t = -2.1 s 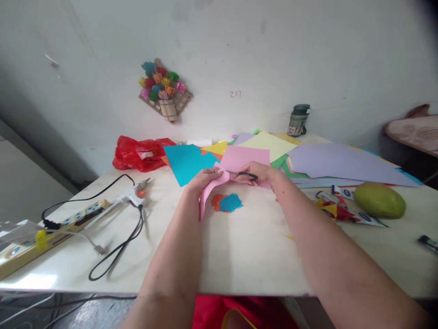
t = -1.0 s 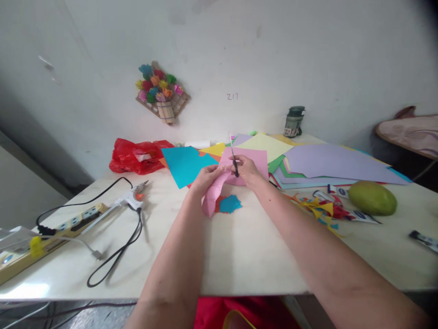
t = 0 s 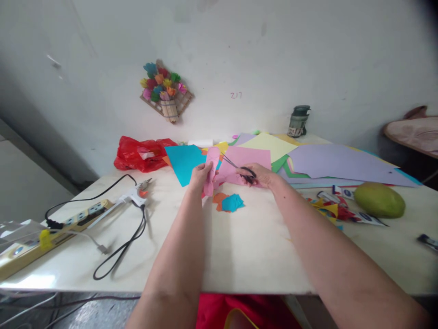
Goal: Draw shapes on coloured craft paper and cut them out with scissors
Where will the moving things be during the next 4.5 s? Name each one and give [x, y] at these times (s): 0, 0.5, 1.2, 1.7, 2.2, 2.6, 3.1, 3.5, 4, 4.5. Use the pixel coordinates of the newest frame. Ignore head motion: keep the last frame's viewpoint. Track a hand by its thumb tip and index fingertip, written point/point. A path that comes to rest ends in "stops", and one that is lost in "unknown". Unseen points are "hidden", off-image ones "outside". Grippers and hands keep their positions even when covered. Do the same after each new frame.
left hand: [214, 161]/[213, 168] [220, 168]/[219, 172] [222, 170]/[223, 174] [221, 171]/[222, 174] [221, 171]/[222, 174] [222, 171]/[222, 176] [226, 174]/[225, 178] [225, 178]/[223, 178] [220, 178]/[217, 180] [217, 171]/[213, 173]
right hand: [236, 170]/[239, 176] [234, 176]/[242, 182] [234, 178]/[243, 182] [236, 178]/[245, 183] [237, 180]/[243, 183] [237, 180]/[242, 184] [238, 179]/[242, 184] [237, 178]/[247, 183] [233, 181]/[238, 184] [236, 174]/[241, 181]

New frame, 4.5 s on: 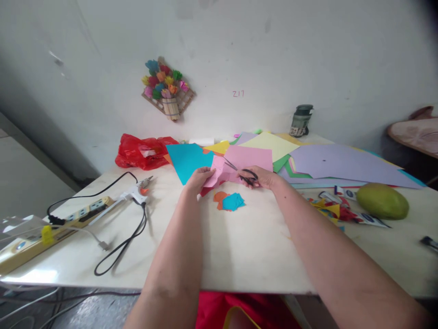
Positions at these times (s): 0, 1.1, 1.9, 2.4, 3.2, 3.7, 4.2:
right hand: [237, 172]/[242, 180] [235, 177]/[240, 183] [234, 178]/[239, 184] [236, 179]/[240, 183] [234, 178]/[240, 183] [232, 181]/[236, 185] [232, 177]/[237, 182]

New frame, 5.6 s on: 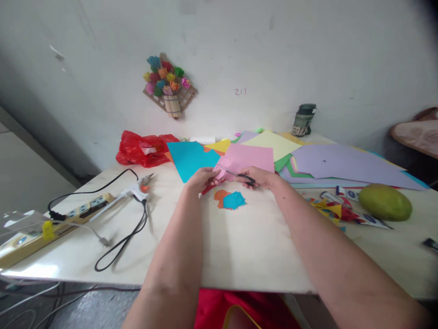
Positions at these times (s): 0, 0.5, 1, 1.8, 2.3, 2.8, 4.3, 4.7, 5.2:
black-handled scissors: [242, 176] [242, 176] [242, 176] [241, 176] [242, 174] [249, 166] stops
pink paper cutout with drawn circles: hidden hidden hidden hidden hidden hidden [232, 177] [230, 191] [232, 221]
right hand: [235, 179]/[240, 184] [237, 179]/[243, 182] [237, 179]/[244, 182] [233, 178]/[235, 184] [233, 177]/[240, 181] [239, 165]/[243, 168] stops

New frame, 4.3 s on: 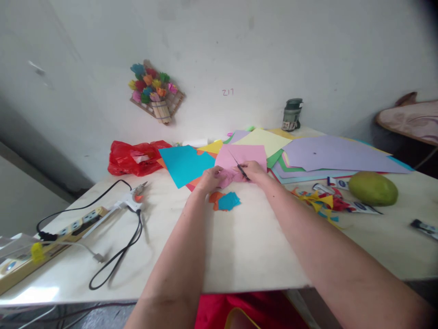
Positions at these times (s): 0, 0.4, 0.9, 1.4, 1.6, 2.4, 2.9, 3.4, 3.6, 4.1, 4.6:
black-handled scissors: [240, 168] [240, 168] [240, 166] [253, 155] [261, 153] [256, 159] [244, 158] [241, 164] [239, 167] [236, 170] [235, 176]
large pink paper sheet: [240, 160] [240, 159] [240, 159] [239, 163] [238, 163] [235, 162] [230, 161] [213, 159] [213, 160] [201, 159] [197, 158]
pink paper cutout with drawn circles: [225, 178] [224, 192] [228, 222] stops
left hand: [225, 177]/[225, 171] [230, 186]/[231, 181] [229, 181]/[227, 177] [215, 171]/[212, 173] [210, 170]/[207, 172] [217, 173]/[220, 167] [226, 169]/[225, 171] [206, 165]/[206, 163] [211, 165]/[210, 164] [201, 165]/[202, 165] [198, 166]/[199, 167]
right hand: [231, 168]/[235, 170] [230, 168]/[236, 171] [231, 166]/[235, 167] [247, 156]/[252, 157] [256, 156]/[262, 156] [252, 161]/[257, 161] [239, 162]/[245, 158] unknown

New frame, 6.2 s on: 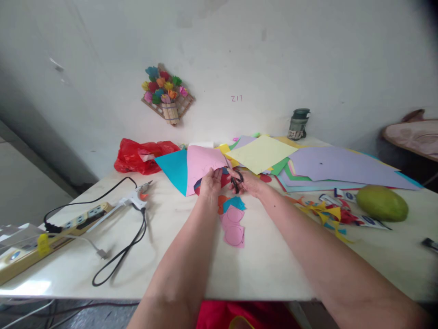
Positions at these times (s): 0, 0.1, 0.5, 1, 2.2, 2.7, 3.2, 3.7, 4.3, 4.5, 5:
black-handled scissors: [234, 175] [234, 175] [234, 175] [234, 174] [236, 176] [238, 175] [243, 180] [242, 178] [241, 176] [241, 176] [244, 178]
large pink paper sheet: [203, 162] [203, 162] [204, 162] [204, 161] [209, 162] [214, 163] [221, 163] [225, 163] stops
left hand: [212, 169]/[211, 169] [213, 169]/[211, 168] [212, 169]/[210, 168] [213, 170]/[211, 168] [219, 169]/[217, 169] [216, 169]/[215, 168] [219, 169]/[217, 168] [223, 171]/[221, 169] [222, 170]/[220, 167] [222, 169]/[220, 167] [212, 165]/[215, 169]
right hand: [229, 169]/[229, 178] [229, 168]/[229, 178] [230, 168]/[228, 178] [228, 169]/[228, 177] [229, 171]/[231, 179] [229, 175]/[234, 180] [234, 177]/[235, 183] [237, 177]/[236, 184] [235, 175]/[236, 183] [234, 176]/[236, 183] [234, 181]/[241, 184]

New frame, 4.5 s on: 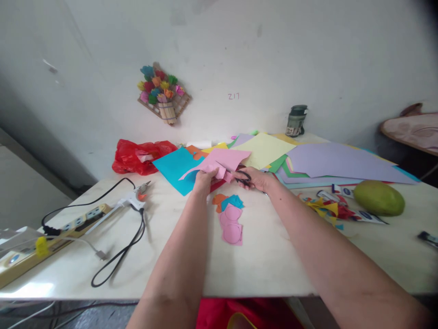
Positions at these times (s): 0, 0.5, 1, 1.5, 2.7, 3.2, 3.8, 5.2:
left hand: [220, 168]/[218, 166] [210, 164]/[213, 168] [207, 165]/[208, 167] [207, 165]/[206, 167] [210, 164]/[211, 164] [207, 166]/[206, 165] [213, 166]/[213, 166] [207, 166]/[207, 166]
right hand: [232, 174]/[233, 181] [232, 179]/[239, 182] [232, 177]/[237, 182] [232, 179]/[228, 177] [234, 181]/[244, 183] [235, 180]/[242, 183] [233, 176]/[237, 183] [232, 179]/[233, 182]

